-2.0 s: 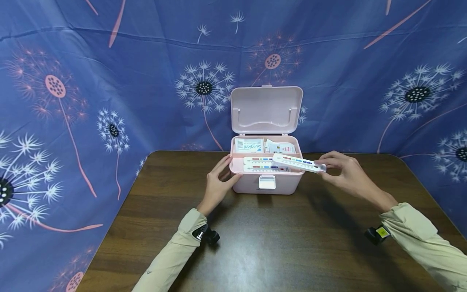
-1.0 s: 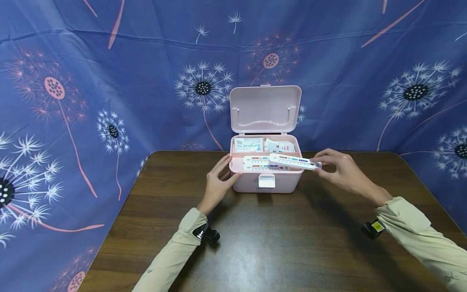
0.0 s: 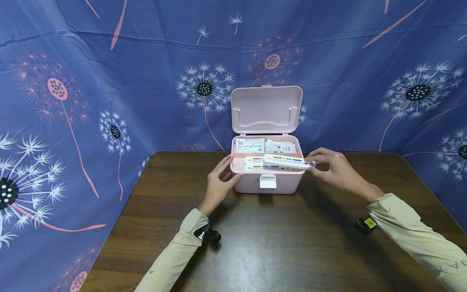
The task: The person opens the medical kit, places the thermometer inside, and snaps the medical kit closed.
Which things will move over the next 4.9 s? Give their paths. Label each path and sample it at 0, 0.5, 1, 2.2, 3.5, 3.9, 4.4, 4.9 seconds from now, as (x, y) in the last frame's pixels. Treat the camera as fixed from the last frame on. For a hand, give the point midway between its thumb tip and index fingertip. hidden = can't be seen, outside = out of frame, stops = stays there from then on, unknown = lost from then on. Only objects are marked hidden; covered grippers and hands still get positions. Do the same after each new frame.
white thermometer in clear case: (288, 161) (285, 161) (283, 161) (275, 161) (267, 162) stops
right hand: (312, 166) (310, 166) (308, 165) (300, 163) (291, 164) (288, 164) (289, 165) (292, 162)

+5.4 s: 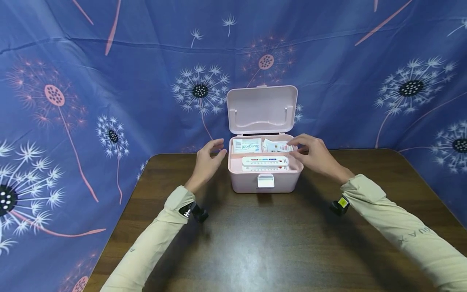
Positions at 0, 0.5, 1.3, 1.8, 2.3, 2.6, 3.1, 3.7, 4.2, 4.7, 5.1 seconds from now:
left hand: (228, 145) (223, 131) (225, 110) (223, 101) (228, 95) (233, 94) (234, 95) (235, 98) stops
right hand: (295, 149) (299, 134) (303, 110) (304, 100) (299, 90) (297, 91) (300, 92) (302, 95) stops

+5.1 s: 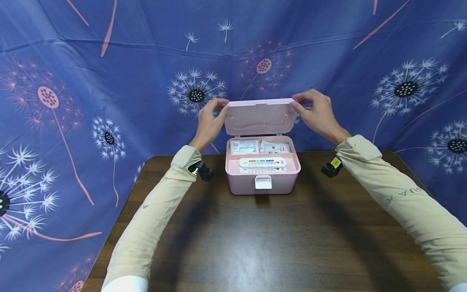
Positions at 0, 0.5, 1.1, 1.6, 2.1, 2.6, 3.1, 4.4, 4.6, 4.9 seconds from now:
pink medical kit with hinged lid: (262, 148) (261, 149) (261, 151) (261, 152) (261, 153) (261, 154) (261, 156) (261, 160) stops
left hand: (232, 103) (232, 107) (232, 110) (231, 114) (231, 117) (231, 120) (231, 124) (231, 133) stops
right hand: (298, 99) (297, 103) (297, 107) (298, 111) (298, 114) (298, 117) (300, 121) (300, 130) stops

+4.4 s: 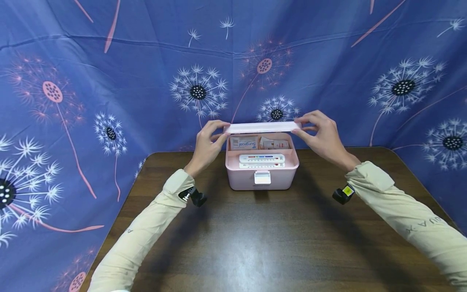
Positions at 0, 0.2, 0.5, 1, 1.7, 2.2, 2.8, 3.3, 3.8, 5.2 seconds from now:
left hand: (233, 129) (233, 130) (233, 132) (233, 135) (233, 139) (233, 141) (233, 145) (233, 147) (233, 151) (234, 159)
right hand: (300, 127) (300, 128) (300, 130) (300, 132) (300, 136) (301, 139) (301, 142) (301, 145) (301, 149) (302, 154)

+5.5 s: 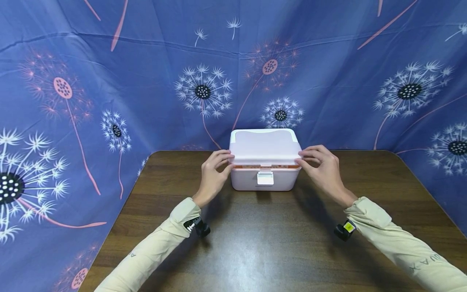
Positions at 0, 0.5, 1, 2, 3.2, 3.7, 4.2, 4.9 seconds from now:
left hand: (238, 161) (239, 165) (238, 166) (244, 177) (261, 183) (263, 183) (264, 177) (267, 175)
right hand: (304, 158) (302, 161) (297, 164) stops

